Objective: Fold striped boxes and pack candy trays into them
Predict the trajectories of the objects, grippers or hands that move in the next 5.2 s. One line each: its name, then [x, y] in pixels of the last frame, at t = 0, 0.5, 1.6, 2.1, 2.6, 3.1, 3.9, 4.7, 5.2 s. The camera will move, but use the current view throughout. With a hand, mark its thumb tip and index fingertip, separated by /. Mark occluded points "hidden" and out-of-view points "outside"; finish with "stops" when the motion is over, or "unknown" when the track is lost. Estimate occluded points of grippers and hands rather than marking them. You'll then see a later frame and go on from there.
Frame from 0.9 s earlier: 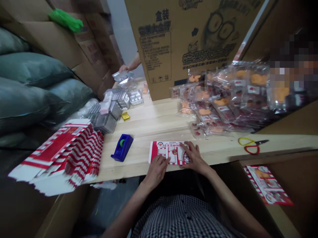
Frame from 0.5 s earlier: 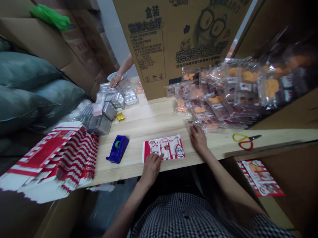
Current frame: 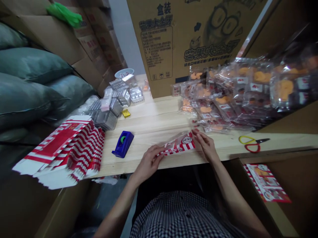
red and white striped box: [176, 145] [170, 146] [172, 149] [174, 148] [168, 152] [168, 152] [168, 152] [168, 150] [170, 151]
clear wrapped candy tray: [202, 126] [202, 126] [202, 126] [199, 124] [166, 122] [161, 140] [149, 152] [128, 163] [136, 167]
left hand: [163, 155]/[169, 150] [165, 155]/[171, 153] [160, 147]/[161, 141] [168, 143]/[170, 137] [163, 128]/[161, 124] [149, 148]/[148, 138] [138, 160]/[141, 150] [124, 169]/[123, 165] [133, 170]/[134, 164]
right hand: [198, 136]/[194, 131] [195, 138]/[195, 133] [185, 137]/[186, 129] [197, 129]/[193, 128] [177, 138]/[174, 132] [181, 134]/[180, 126] [171, 140]/[167, 135] [172, 162]/[159, 141] [172, 161]/[160, 141]

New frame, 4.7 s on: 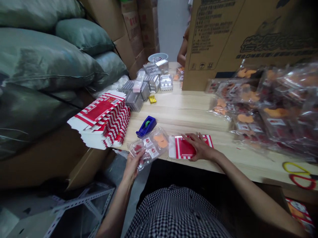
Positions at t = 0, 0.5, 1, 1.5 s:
clear wrapped candy tray: [151, 147] [157, 152] [161, 150] [166, 151]
left hand: [146, 150]/[144, 146] [153, 154]/[154, 149] [157, 152]/[156, 151] [162, 151]/[163, 149]

